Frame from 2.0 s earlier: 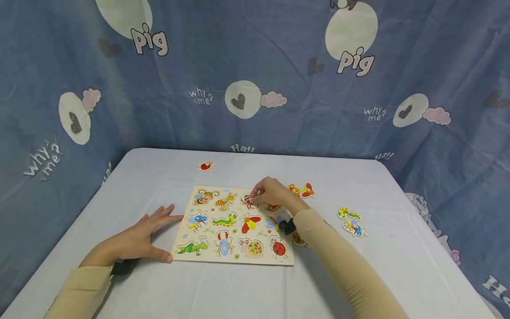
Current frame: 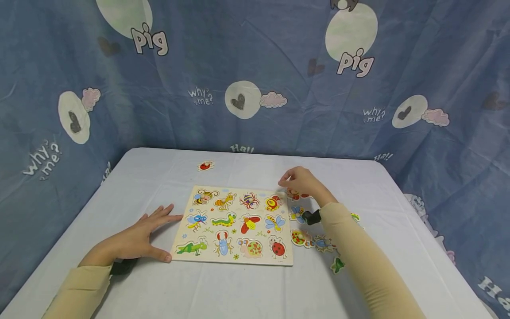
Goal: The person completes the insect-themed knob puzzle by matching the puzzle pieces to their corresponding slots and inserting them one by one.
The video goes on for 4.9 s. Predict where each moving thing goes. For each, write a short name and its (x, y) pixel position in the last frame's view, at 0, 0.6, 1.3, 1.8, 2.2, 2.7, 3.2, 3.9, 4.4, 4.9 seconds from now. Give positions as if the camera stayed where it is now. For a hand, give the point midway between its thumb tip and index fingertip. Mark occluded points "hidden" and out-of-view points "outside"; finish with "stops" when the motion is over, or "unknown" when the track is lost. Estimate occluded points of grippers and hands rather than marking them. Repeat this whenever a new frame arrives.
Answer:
red and yellow butterfly puzzle piece: (294, 193) (294, 193) (295, 192) (294, 191) (292, 188) (287, 184) (287, 184) (287, 184) (288, 184) (291, 186)
right hand: (273, 184) (285, 189) (287, 193) (286, 195) (285, 193) (284, 187) stops

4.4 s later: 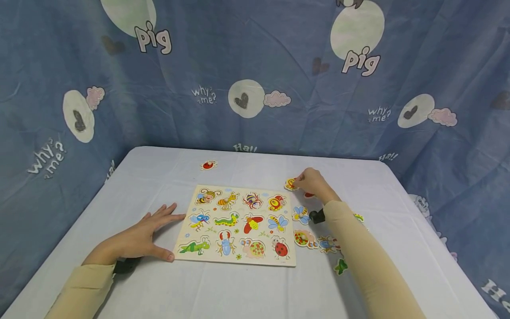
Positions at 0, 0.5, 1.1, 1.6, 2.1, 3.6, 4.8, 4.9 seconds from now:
red and yellow butterfly puzzle piece: (292, 184) (294, 186) (292, 189) (286, 195) (281, 198) (276, 203) stops
right hand: (288, 186) (290, 186) (287, 189) (282, 195) (277, 197) (270, 203) stops

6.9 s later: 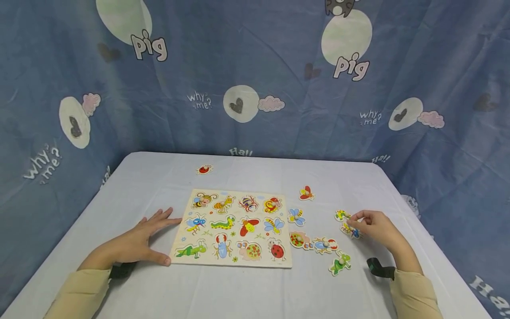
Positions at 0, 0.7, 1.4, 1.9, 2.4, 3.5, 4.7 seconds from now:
blue mosquito puzzle piece: (351, 230) (351, 229) (350, 228) (350, 228) (348, 228) (316, 213) (275, 203)
right hand: (340, 222) (342, 229) (343, 230) (344, 231) (341, 230) (310, 214) (270, 204)

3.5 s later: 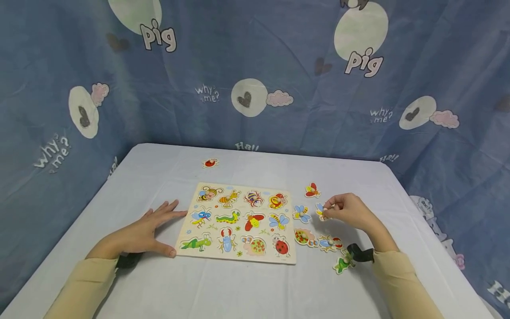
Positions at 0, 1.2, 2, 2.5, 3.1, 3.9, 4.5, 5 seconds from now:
blue mosquito puzzle piece: (322, 212) (281, 200) (254, 199) (236, 202) (221, 207) (209, 214) (200, 216) (198, 218)
right hand: (315, 212) (276, 201) (250, 201) (234, 204) (217, 208) (207, 213) (198, 217) (193, 218)

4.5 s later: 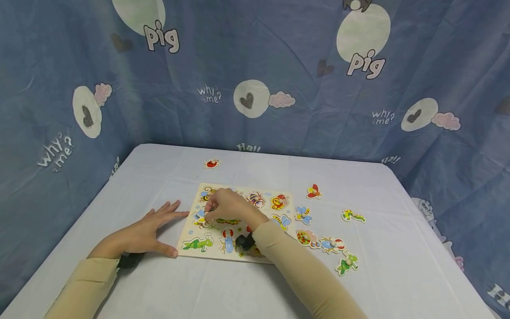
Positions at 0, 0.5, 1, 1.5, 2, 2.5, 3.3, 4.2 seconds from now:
right hand: (200, 217) (195, 219) (194, 219) (195, 219) (195, 218) (228, 209) (310, 215) (352, 217)

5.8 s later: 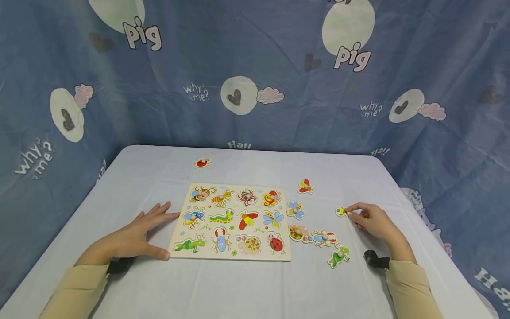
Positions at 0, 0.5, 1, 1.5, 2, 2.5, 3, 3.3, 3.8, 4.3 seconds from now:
green caterpillar puzzle piece: (345, 212) (352, 216) (351, 217) (351, 217) (351, 217) (348, 212) (340, 203) (332, 198) (319, 194) (301, 192)
right hand: (338, 214) (344, 216) (345, 217) (343, 217) (342, 216) (340, 211) (331, 202) (324, 198) (312, 194) (295, 193)

